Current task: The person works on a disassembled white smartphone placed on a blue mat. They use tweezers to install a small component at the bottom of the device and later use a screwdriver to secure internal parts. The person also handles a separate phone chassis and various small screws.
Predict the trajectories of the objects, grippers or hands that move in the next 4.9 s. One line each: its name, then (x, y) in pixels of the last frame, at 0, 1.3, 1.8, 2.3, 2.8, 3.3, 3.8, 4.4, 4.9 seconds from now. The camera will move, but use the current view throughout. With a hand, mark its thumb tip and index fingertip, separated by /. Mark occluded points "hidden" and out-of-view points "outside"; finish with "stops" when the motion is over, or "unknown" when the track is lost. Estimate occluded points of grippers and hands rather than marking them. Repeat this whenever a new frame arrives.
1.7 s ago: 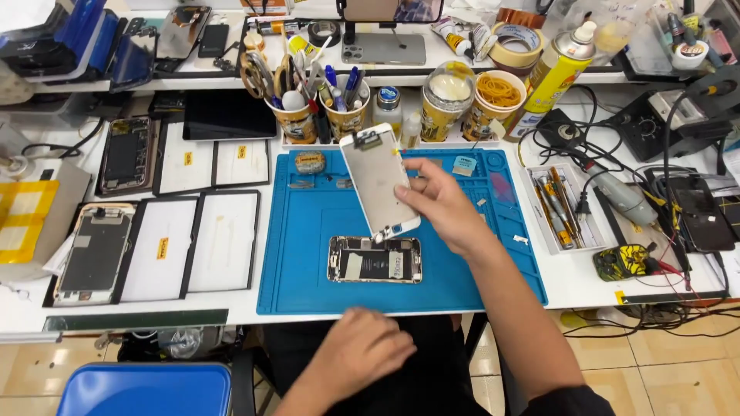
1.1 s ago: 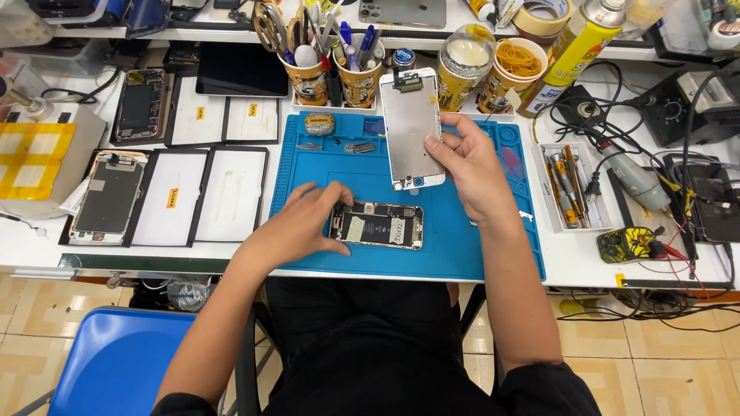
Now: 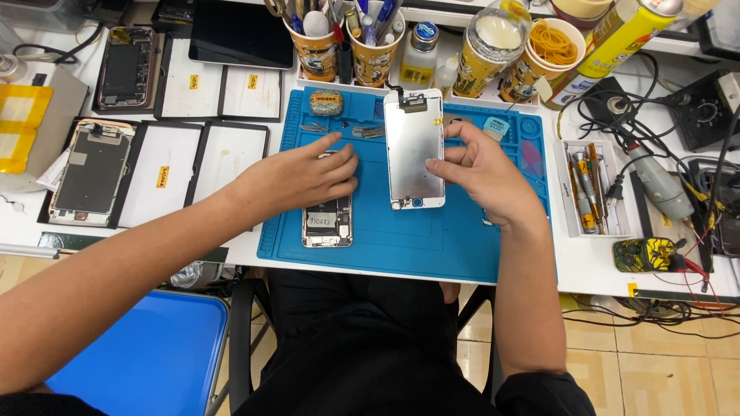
white phone display assembly: (414, 149) hidden hidden hidden (400, 211) (395, 207) stops
small home button with flex cable: (406, 202) hidden hidden (385, 253) (385, 253) (385, 253) (380, 245) stops
left hand: (302, 181)/(346, 180) (317, 346)/(313, 334) outside (249, 409)/(267, 376) (364, 258)/(370, 247) (366, 262)/(373, 255) stops

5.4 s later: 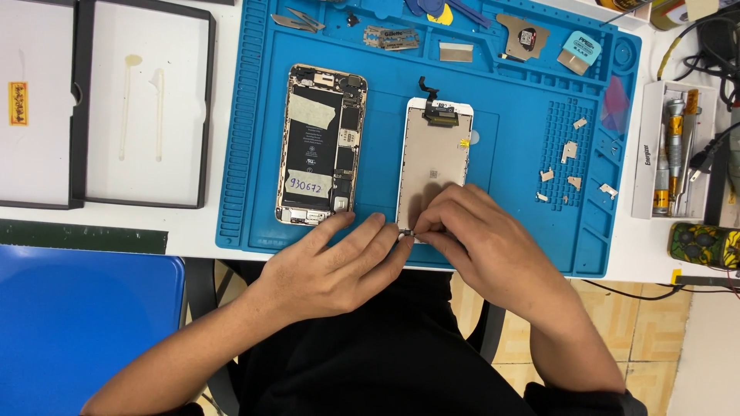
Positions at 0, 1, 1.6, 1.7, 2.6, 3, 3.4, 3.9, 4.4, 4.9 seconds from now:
small home button with flex cable: (408, 233) (412, 235) (416, 240) (417, 241) (467, 370) (468, 358) (463, 350) (453, 353) (436, 335) (433, 319)
left hand: (394, 262)/(404, 247) (396, 261)/(404, 246) (404, 252)/(399, 240) (404, 252)/(400, 246) (462, 364)/(472, 383) (462, 351)/(472, 364) (462, 345)/(472, 356) (455, 349)/(461, 356) (431, 327)/(437, 333) (429, 314)/(436, 319)
right hand: (427, 238)/(417, 231) (427, 239)/(421, 231) (436, 245)/(432, 232) (442, 245)/(438, 234) (473, 347)/(458, 343) (472, 341)/(469, 339) (460, 339)/(465, 327) (454, 343)/(457, 323) (438, 331)/(442, 318) (437, 316)/(438, 309)

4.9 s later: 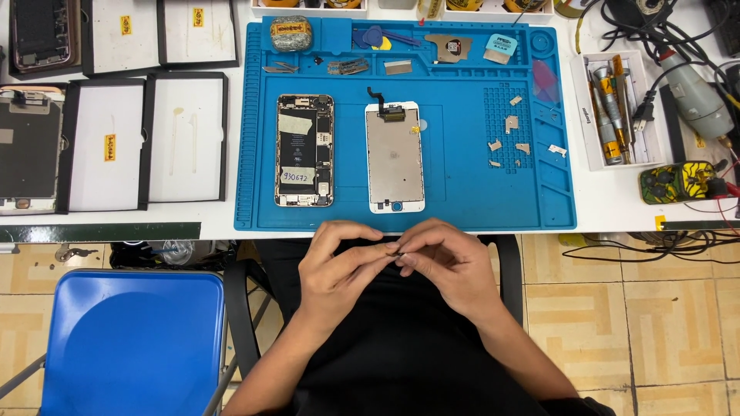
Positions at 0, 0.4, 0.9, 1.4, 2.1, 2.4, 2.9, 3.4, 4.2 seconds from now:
small home button with flex cable: (397, 254) (423, 224) (435, 215) (417, 213) (397, 206) stops
left hand: (393, 250)/(394, 247) (379, 234)/(379, 227) (375, 215)/(381, 206) (383, 205)/(390, 199) (383, 205)/(387, 201) (383, 204)/(386, 200) (381, 204)/(385, 200) (381, 204)/(385, 200) (382, 215)/(388, 205)
right hand: (404, 256)/(403, 248) (429, 226)/(425, 223) (439, 214)/(441, 207) (423, 214)/(419, 208) (409, 211)/(402, 209) (411, 211)/(402, 208) (408, 209)/(403, 207) (405, 206)/(402, 207) (415, 209)/(408, 201)

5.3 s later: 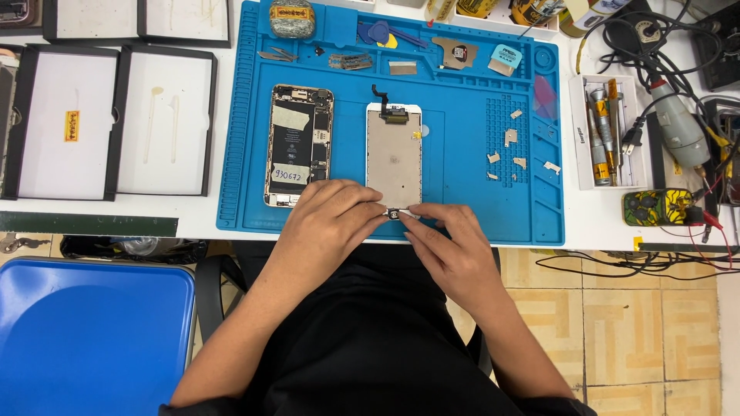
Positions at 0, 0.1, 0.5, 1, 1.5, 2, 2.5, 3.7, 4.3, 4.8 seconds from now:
left hand: (379, 218)/(383, 210) (379, 217)/(383, 209) (374, 220)/(378, 211) (373, 220)/(377, 212) (368, 211)/(369, 201) (378, 224)/(373, 215) (380, 223)/(378, 212) stops

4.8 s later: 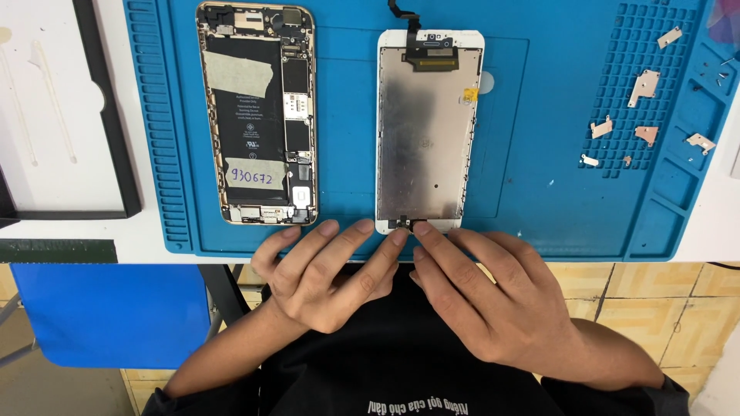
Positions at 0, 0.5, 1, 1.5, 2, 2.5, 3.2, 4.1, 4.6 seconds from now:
left hand: (394, 247)/(400, 238) (386, 250)/(403, 237) (397, 244)/(402, 237) (398, 247)/(401, 238) (397, 253)/(399, 240) (387, 256)/(389, 235) (394, 246)/(386, 227) (397, 254)/(397, 234) (392, 253)/(400, 233)
right hand: (416, 267)/(419, 250) (422, 269)/(418, 245) (442, 243)/(423, 229) (441, 250)/(422, 231) (435, 250)/(422, 231) (438, 248)/(414, 232) (435, 246)/(415, 227) (439, 242)/(418, 225) (440, 240)/(419, 225)

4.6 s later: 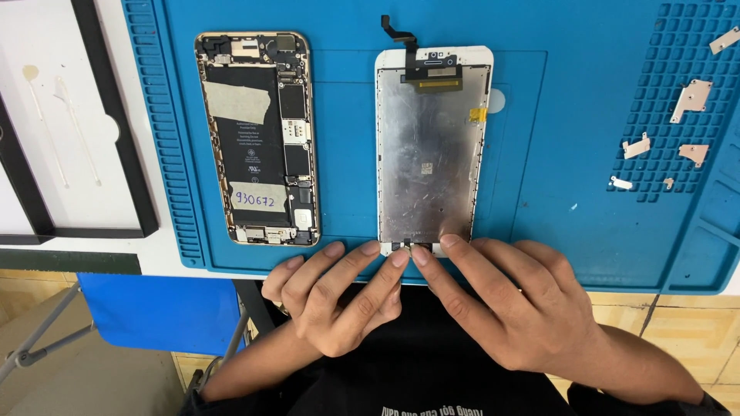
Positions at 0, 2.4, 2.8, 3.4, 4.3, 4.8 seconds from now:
small home button with flex cable: (413, 246) (433, 257) stops
metal tweezers with orange end: hidden hidden hidden (641, 398) (495, 338) (501, 328)
right hand: (444, 266)/(421, 251) outside outside (540, 364)/(553, 345) (448, 317)/(455, 291) (459, 309)/(458, 286)

